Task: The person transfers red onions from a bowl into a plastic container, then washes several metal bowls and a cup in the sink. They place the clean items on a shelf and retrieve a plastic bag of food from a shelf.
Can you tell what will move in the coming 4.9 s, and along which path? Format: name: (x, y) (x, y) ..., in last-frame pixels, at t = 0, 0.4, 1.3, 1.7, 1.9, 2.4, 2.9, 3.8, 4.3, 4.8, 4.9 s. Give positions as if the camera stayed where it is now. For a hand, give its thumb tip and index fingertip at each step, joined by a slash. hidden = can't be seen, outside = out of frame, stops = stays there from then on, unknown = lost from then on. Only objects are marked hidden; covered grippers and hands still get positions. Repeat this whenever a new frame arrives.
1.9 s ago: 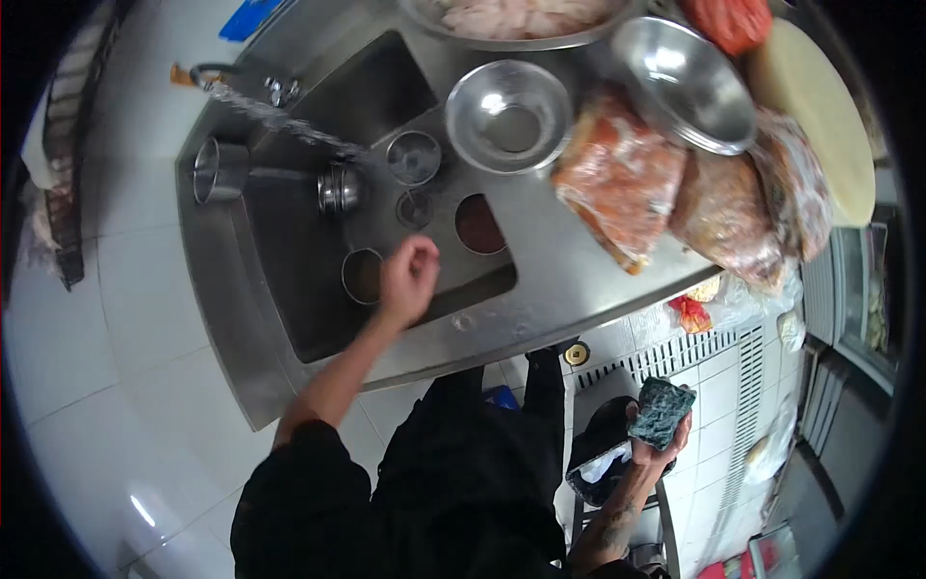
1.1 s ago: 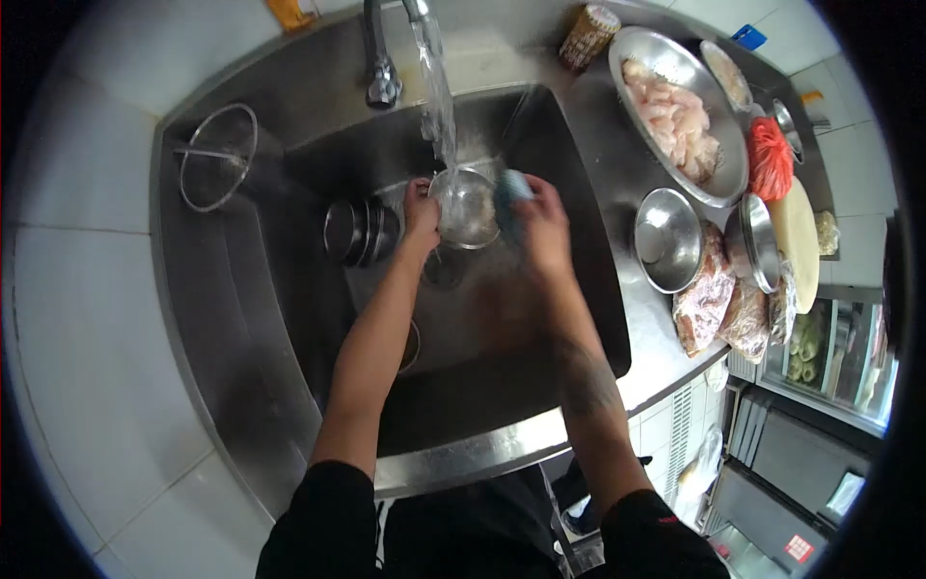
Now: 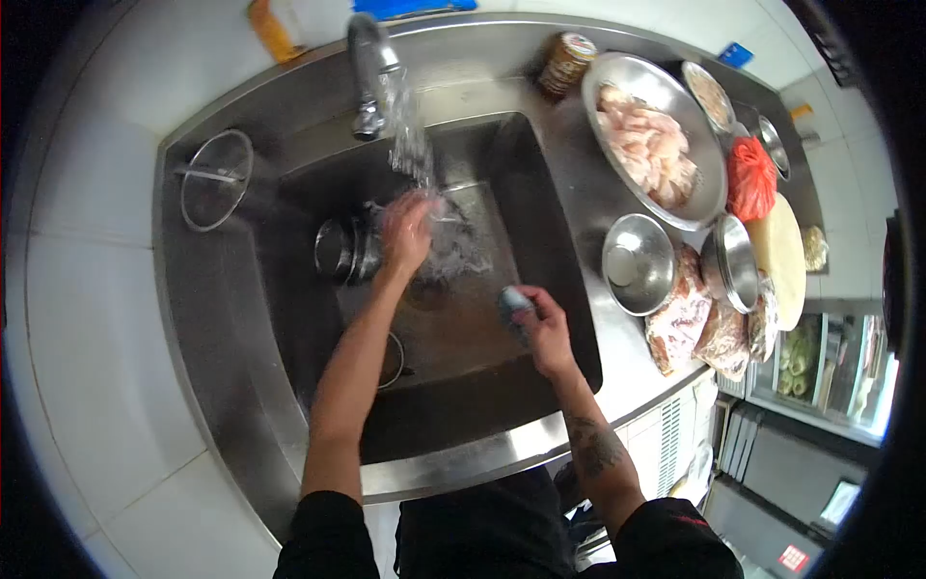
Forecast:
green scouring sponge: (515, 310) (525, 372) (532, 312) (553, 325) (536, 353) (532, 372) (528, 364) (522, 368) (523, 361) stops
steel bowl: (438, 227) (668, 243) (645, 258) (645, 258) (645, 258) hidden hidden hidden hidden hidden hidden
steel bowl: (444, 238) (444, 238) (430, 224) (459, 245) (459, 233) (659, 269) (637, 270) stops
straight-sided steel cup: (334, 249) (334, 249) (334, 249) (334, 249) (334, 249) (334, 249) (334, 249) (334, 249) (335, 243) (359, 255) (385, 238)
drain strainer with long metal handle: (427, 287) (427, 287) (427, 287) (427, 287) (427, 287) (427, 287) (425, 285) (177, 178) (208, 173) stops
left hand: (428, 220)/(433, 206) (616, 258)/(624, 248) (424, 226)/(414, 216) (434, 243)/(432, 234) (451, 239)/(455, 237) (628, 244)/(621, 236) (438, 279)/(433, 280) (206, 172)/(213, 171) (331, 245)/(334, 250) (364, 255)/(363, 245) (391, 251)/(395, 241)
right hand: (516, 317)/(514, 294) (524, 366)/(522, 344) (544, 316)/(538, 290) (558, 328)/(552, 303) (540, 356)/(534, 332) (525, 368)/(518, 345) (533, 367)/(526, 346) (528, 370)/(519, 350) (528, 367)/(520, 348) (531, 367)/(524, 346) (531, 363)/(526, 340)

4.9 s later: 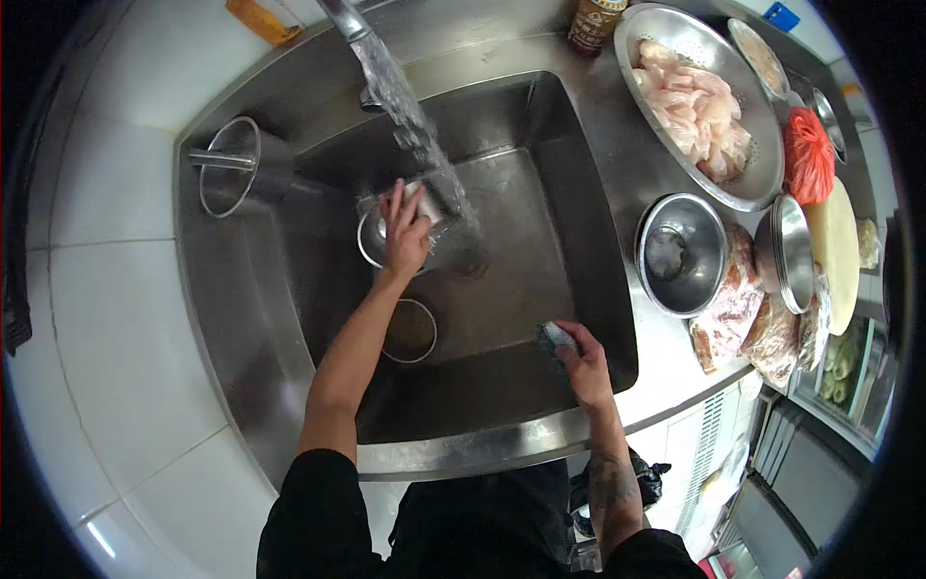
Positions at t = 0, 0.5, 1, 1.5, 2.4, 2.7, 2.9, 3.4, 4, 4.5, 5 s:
green scouring sponge: (554, 345) (436, 222) hidden hidden (461, 236) (505, 199) (516, 301) (573, 384) (582, 382) (594, 426) (573, 403)
straight-sided steel cup: (418, 208) (455, 194) (470, 217) (446, 218) (449, 181) (458, 162) (458, 158) (458, 203) hidden hidden hidden
left hand: (417, 224)/(421, 214) (435, 175)/(444, 168) (455, 188)/(455, 185) (434, 178)/(441, 182) (402, 180)/(415, 187) (471, 170)/(459, 177) (439, 159)/(436, 154) (405, 224)/(422, 218) unknown
right hand: (560, 351)/(556, 325) (445, 240)/(434, 214) (449, 254)/(444, 236) (440, 213)/(428, 192) (475, 205)/(449, 198) (516, 182)/(503, 182) (533, 272)/(509, 276) (588, 360)/(563, 362) (594, 359)/(569, 369) (609, 404)/(584, 409) (585, 378)/(561, 386)

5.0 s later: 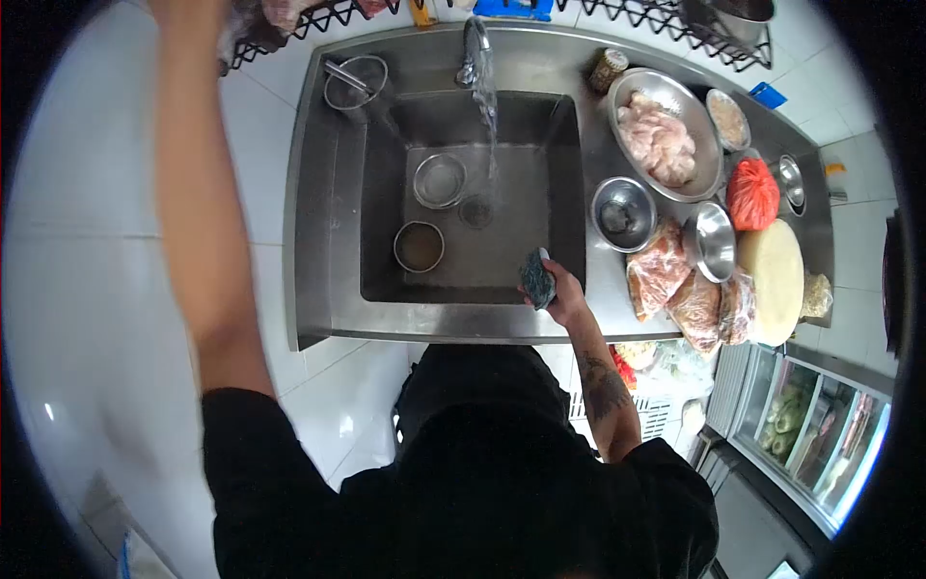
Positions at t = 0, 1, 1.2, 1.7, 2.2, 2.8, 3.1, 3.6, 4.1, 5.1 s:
green scouring sponge: (537, 279) (500, 209) (500, 197) (483, 160) (526, 171) (508, 153) (498, 172) (500, 242) (504, 244) (506, 215)
steel bowl: (440, 181) (440, 181) (446, 179) (474, 162) (478, 139) (478, 140) (484, 142) (576, 171) (626, 210) (629, 209)
steel bowl: hidden hidden hidden (460, 182) (460, 182) (460, 182) (460, 182) (460, 182) (460, 182) (487, 160)
right hand: (548, 262)/(531, 266) (510, 198)/(500, 198) (509, 186)/(499, 183) (482, 173)/(474, 160) (520, 173)/(533, 173) (497, 149)/(508, 153) (511, 154)/(492, 151) (503, 246)/(498, 242) (504, 250)/(499, 246) (512, 210)/(511, 209)

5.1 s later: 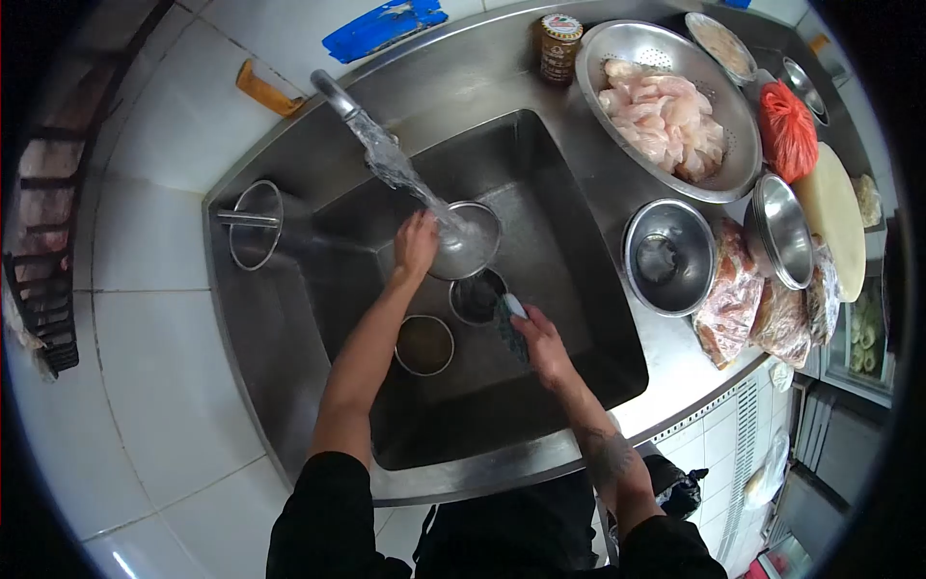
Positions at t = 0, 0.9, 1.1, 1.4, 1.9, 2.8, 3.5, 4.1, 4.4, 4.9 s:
green scouring sponge: (512, 324) (512, 351) (521, 354) (512, 348) (511, 352) (509, 356) (496, 357) (545, 341) (533, 314) (465, 238)
steel bowl: (462, 240) (500, 270) (654, 229) (776, 232) (776, 232) (776, 232) hidden hidden hidden hidden
steel bowl: (477, 295) (477, 295) (477, 295) (477, 295) (415, 251) (475, 249) (800, 234) (784, 229) stops
steel bowl: hidden hidden hidden (489, 295) (489, 295) (489, 295) (489, 295) (481, 302) (485, 268) (472, 260)
left hand: (431, 229)/(433, 219) (482, 291)/(475, 304) (664, 226)/(654, 200) (786, 265)/(779, 256) (434, 271)/(428, 262) (464, 243)/(468, 230) (803, 255)/(793, 238) (465, 285)/(462, 277) (469, 250)/(478, 234) (443, 244)/(457, 222)
right hand: (516, 318)/(515, 307) (513, 369)/(505, 353) (527, 357)/(515, 349) (516, 374)/(510, 348) (519, 360)/(515, 346) (512, 368)/(507, 354) (511, 367)/(500, 354) (566, 324)/(550, 319) (543, 298)/(530, 295) (478, 263)/(461, 250)

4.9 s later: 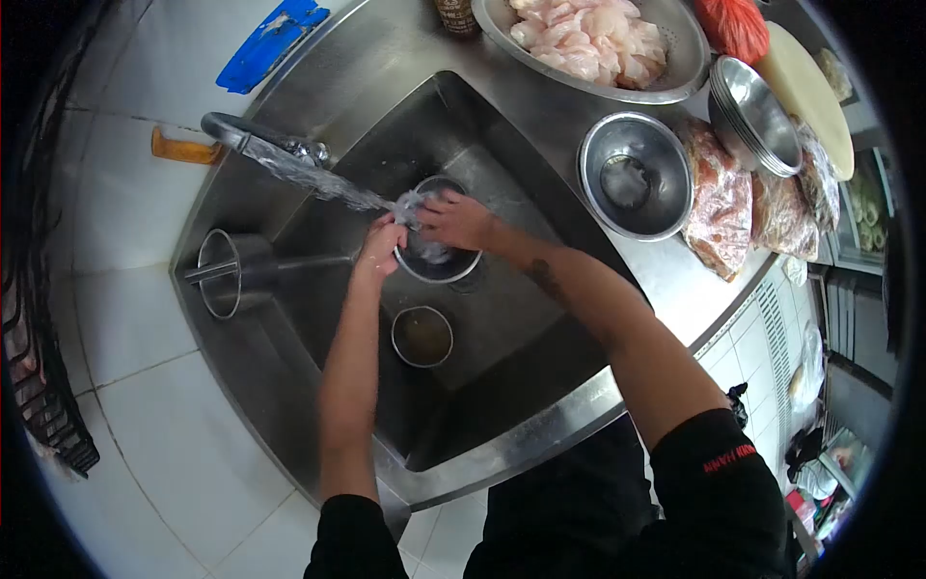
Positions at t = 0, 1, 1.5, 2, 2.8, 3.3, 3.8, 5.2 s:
green scouring sponge: (421, 220) (514, 324) (518, 324) (485, 254) (458, 300) (474, 313) (486, 310) (500, 349)
steel bowl: (438, 239) (635, 181) (635, 181) (635, 181) (635, 181) hidden hidden hidden
steel bowl: hidden (454, 191) (476, 213) (451, 232) (406, 225) (649, 178) (639, 182) (639, 182)
steel bowl: hidden hidden hidden hidden (455, 198) (455, 198) (447, 201) (537, 170)
left hand: (403, 233)/(411, 207) (457, 201)/(450, 192) (456, 221)/(453, 206) (425, 232)/(423, 204) (431, 236)/(441, 231) (630, 158)/(625, 117) (448, 225)/(438, 225) (539, 233)/(568, 218)
right hand: (442, 241)/(421, 233) (524, 335)/(519, 309) (527, 334)/(519, 311) (491, 264)/(492, 240) (466, 299)/(464, 287) (476, 326)/(477, 304) (503, 320)/(499, 301) (510, 358)/(500, 333)

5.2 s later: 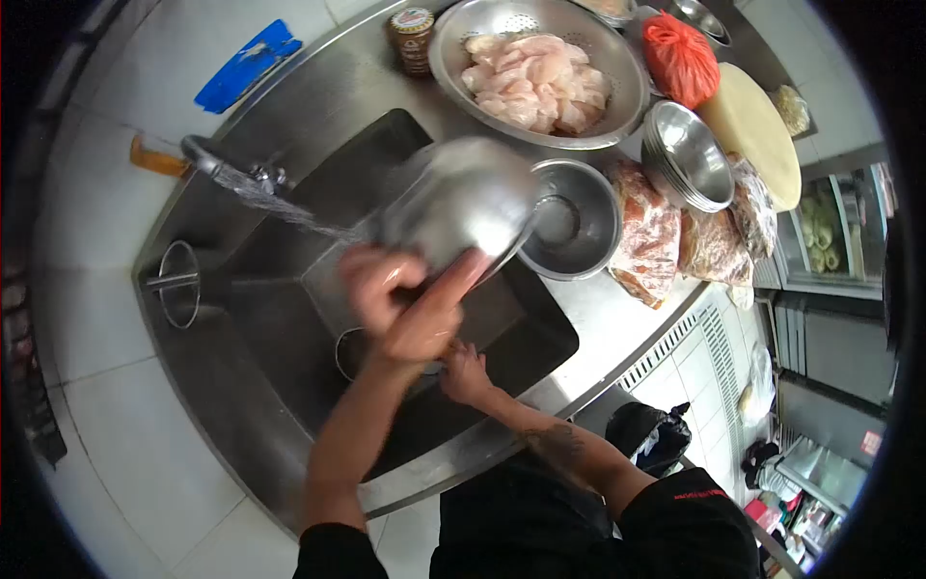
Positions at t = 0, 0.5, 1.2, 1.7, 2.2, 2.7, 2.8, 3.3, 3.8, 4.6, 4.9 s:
green scouring sponge: (434, 369) (403, 348) (345, 308) (447, 318) (359, 238) (368, 272) (370, 275) (380, 287) (372, 290) (357, 296) hidden
straight-sided steel cup: (354, 353) (354, 353) (357, 361) (346, 315) (327, 299) (376, 249) (397, 245) (375, 272) (383, 261) (379, 269) (358, 301)
steel bowl: (460, 213) (566, 220) stops
left hand: (452, 268)/(472, 258) (444, 344)/(407, 314) (364, 385)/(362, 387) (345, 339)/(344, 346) (294, 313)/(296, 299) (351, 224)/(357, 222) (366, 224)/(371, 219) (356, 239)/(356, 236) (356, 246)/(366, 235) (343, 256)/(342, 248) (359, 262)/(371, 256)
right hand: (444, 377)/(435, 354) (427, 361)/(424, 336) (357, 301)/(334, 288) (465, 311)/(443, 285) (368, 206)/(341, 221) (368, 289)/(372, 267) (385, 280)/(383, 253) (381, 303)/(372, 292) (361, 321)/(341, 285) (361, 308)/(359, 292) (386, 318)/(364, 299)

